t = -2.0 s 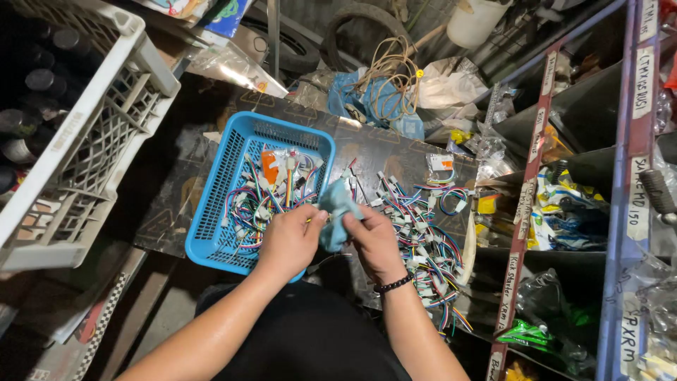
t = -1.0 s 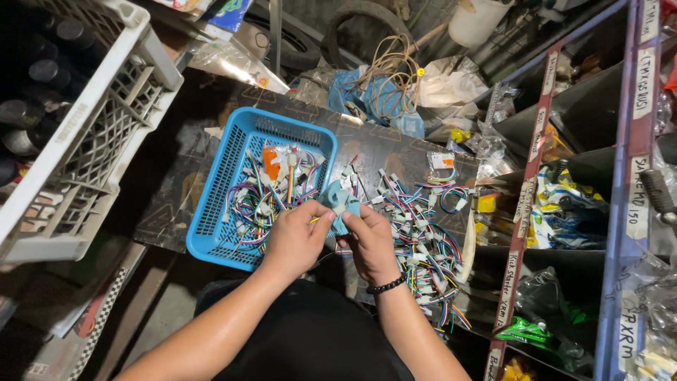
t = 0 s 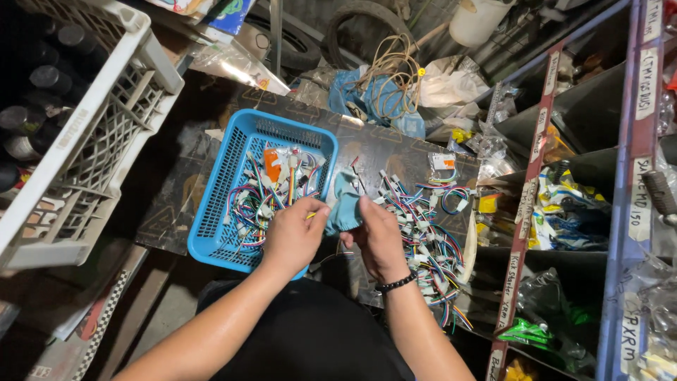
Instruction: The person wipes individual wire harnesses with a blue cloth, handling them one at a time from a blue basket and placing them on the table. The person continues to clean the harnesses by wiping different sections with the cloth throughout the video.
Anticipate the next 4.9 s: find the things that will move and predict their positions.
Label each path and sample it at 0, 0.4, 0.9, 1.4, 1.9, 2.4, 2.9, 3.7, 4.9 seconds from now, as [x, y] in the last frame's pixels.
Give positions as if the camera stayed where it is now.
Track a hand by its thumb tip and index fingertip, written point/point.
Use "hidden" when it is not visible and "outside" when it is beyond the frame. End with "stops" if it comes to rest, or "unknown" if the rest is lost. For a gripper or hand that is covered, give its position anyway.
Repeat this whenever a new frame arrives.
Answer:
light blue cloth: [344, 206] [342, 206] [339, 209] [343, 212] [341, 213] [339, 213] [338, 217] [336, 207] [349, 262]
wire harness with yellow wire and white connector: [319, 212] [328, 214] [328, 218] [333, 221] [318, 210] [321, 219] [334, 203] [326, 222] [345, 233]
left hand: [324, 215]/[325, 213] [332, 222]/[333, 217] [331, 225]/[332, 221] [338, 228]/[337, 227] [321, 214]/[325, 217] [329, 221]/[332, 221] [326, 216]/[332, 223] [331, 225]/[337, 232] [340, 229]/[336, 217]
right hand: [363, 199]/[350, 210] [347, 217]/[338, 209] [348, 221]/[338, 207] [354, 219]/[346, 210] [356, 207]/[351, 209] [341, 210]/[338, 208] [364, 204]/[338, 207] [353, 200]/[349, 205] [359, 221]/[357, 235]

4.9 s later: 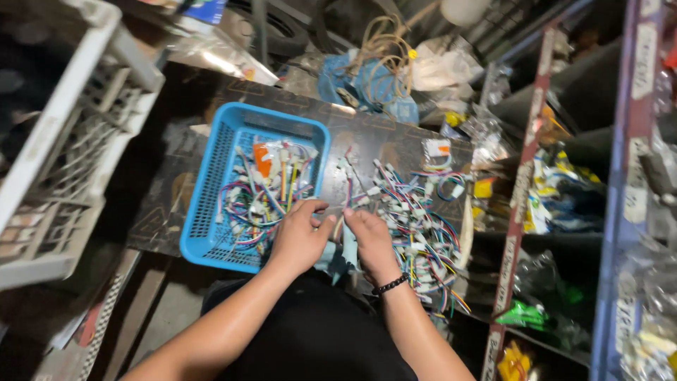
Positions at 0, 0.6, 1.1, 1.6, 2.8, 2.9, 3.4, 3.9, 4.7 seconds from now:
light blue cloth: [342, 254] [379, 252] [354, 214] [350, 211] [361, 210] [356, 211] [340, 198] [330, 213] [341, 210]
wire harness with yellow wire and white connector: [336, 224] [379, 218] hidden hidden hidden hidden hidden hidden hidden
wire harness with pink and blue wires: [348, 186] [348, 186] [348, 186] [343, 177] [350, 207] [346, 208] [333, 201] [321, 203] [330, 203]
left hand: [331, 221]/[326, 208] [373, 221]/[363, 209] [350, 184]/[339, 175] [344, 183]/[340, 175] [359, 209]/[360, 209] [352, 211]/[355, 210] [334, 209]/[337, 214] [331, 209]/[341, 205] [334, 209]/[339, 214]
right hand: [350, 211]/[349, 225] [388, 220]/[387, 216] [356, 185]/[358, 175] [348, 185]/[348, 175] [389, 179]/[374, 187] [384, 179]/[366, 188] [352, 177]/[338, 182] [339, 187]/[331, 187] [352, 182]/[343, 185]

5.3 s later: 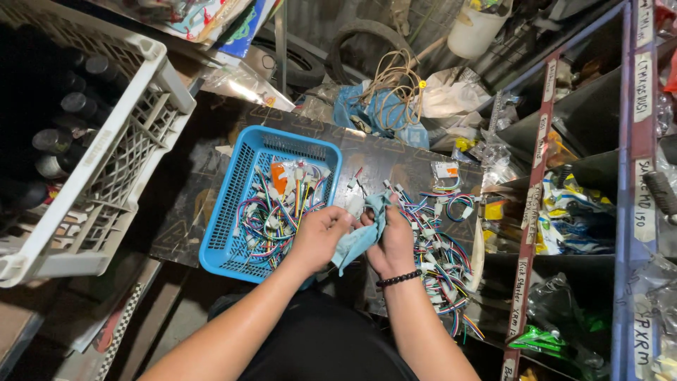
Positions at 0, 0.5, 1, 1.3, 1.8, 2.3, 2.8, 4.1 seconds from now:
light blue cloth: [361, 235] [365, 236] [344, 247] [344, 226] [355, 205] [352, 207] [345, 209] [350, 212]
wire harness with pink and blue wires: [352, 212] [355, 209] [341, 214] [343, 213] [349, 214] [346, 213] [338, 205] [346, 190]
left hand: [350, 220]/[353, 231] [354, 223]/[355, 226] [342, 217]/[340, 217] [343, 217]/[339, 218] [347, 215]/[349, 217] [348, 212]/[351, 219] [342, 209]/[341, 205] [337, 204]/[341, 203]
right hand: [394, 190]/[373, 204] [400, 187]/[369, 192] [356, 195]/[347, 198] [351, 195]/[359, 200] [360, 203]/[355, 195] [363, 199]/[353, 199] [358, 205]/[351, 204] [375, 192]/[368, 209]

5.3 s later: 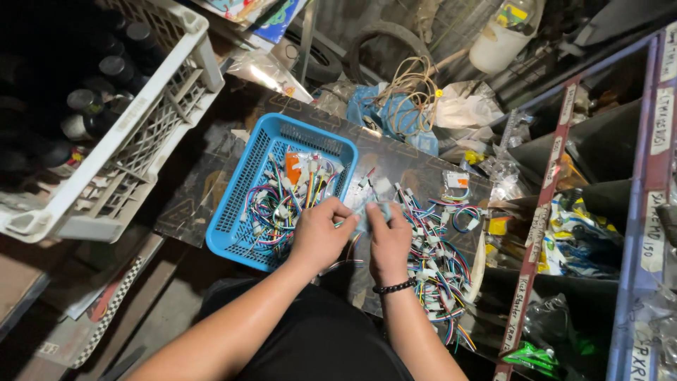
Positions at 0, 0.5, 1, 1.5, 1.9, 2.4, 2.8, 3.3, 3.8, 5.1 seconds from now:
light blue cloth: [369, 217] [334, 241] [362, 252] [394, 274] [380, 266] [374, 264] [375, 262] [387, 258] [413, 240] [399, 223]
wire harness with pink and blue wires: [354, 215] [327, 190] [362, 216] [400, 239] [390, 240] hidden hidden hidden hidden hidden
wire harness with black and yellow wires: hidden hidden hidden [385, 213] [385, 213] [385, 213] [386, 223] [386, 218] [407, 221] [391, 218]
left hand: [353, 222]/[350, 219] [328, 214]/[313, 191] [366, 225]/[355, 211] [395, 242]/[391, 228] [383, 243]/[382, 224] [379, 237]/[382, 224] [380, 238]/[380, 223] [394, 226]/[388, 226] [414, 227]/[404, 240] [392, 223]/[386, 234]
right hand: [368, 204]/[366, 218] [334, 197]/[333, 201] [368, 220]/[361, 214] [411, 244]/[407, 236] [394, 243]/[394, 232] [386, 239]/[389, 226] [386, 237]/[387, 225] [405, 232]/[404, 217] [459, 214]/[427, 202] [423, 203]/[416, 209]

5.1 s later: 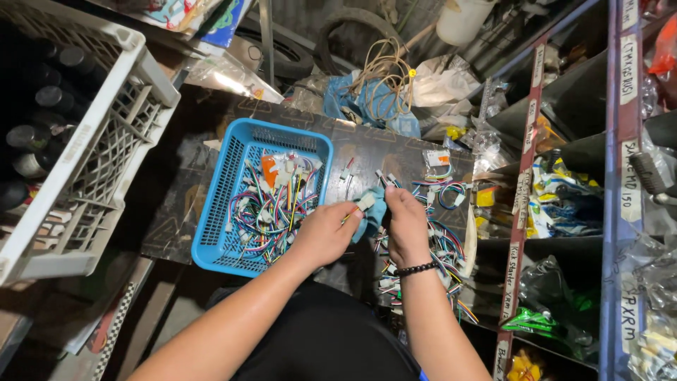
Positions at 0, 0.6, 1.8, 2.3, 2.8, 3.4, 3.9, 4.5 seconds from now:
light blue cloth: [370, 211] [366, 200] [376, 194] [366, 189] [375, 191] [376, 186] [363, 192] [363, 194]
wire harness with black and yellow wires: [359, 207] [359, 200] [357, 202] [361, 206] [366, 198] [367, 197] [371, 199] [368, 204]
left hand: [358, 212]/[355, 224] [355, 206]/[362, 212] [351, 210]/[357, 208] [361, 213]/[359, 209] [361, 207]/[360, 202] [362, 206]/[362, 201] [369, 216]/[365, 215] [366, 217]/[363, 217]
right hand: [391, 187]/[385, 194] [385, 194]/[381, 183] [369, 217]/[372, 199] [374, 205]/[374, 208] [389, 210]/[384, 207] [379, 199]/[382, 213] [372, 202]/[379, 210] [374, 209]/[376, 207]

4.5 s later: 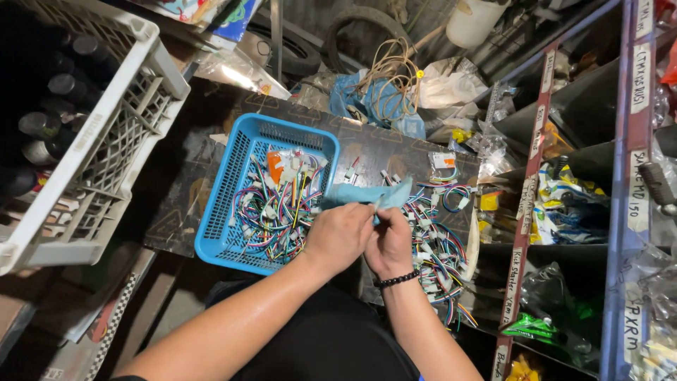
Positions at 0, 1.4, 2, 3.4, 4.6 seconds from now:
light blue cloth: [370, 195] [356, 198] [355, 190] [357, 196] [358, 189]
wire harness with black and yellow wires: [374, 205] [363, 209] [363, 203] [360, 196] [371, 194]
left hand: [373, 219]/[370, 218] [365, 219]/[367, 217] [361, 208]/[364, 206] [354, 202]/[357, 223] [367, 208]/[373, 216]
right hand: [380, 211]/[383, 209] [370, 205]/[377, 216] [372, 203]/[374, 207] [368, 200]/[375, 223] [375, 194]/[378, 196]

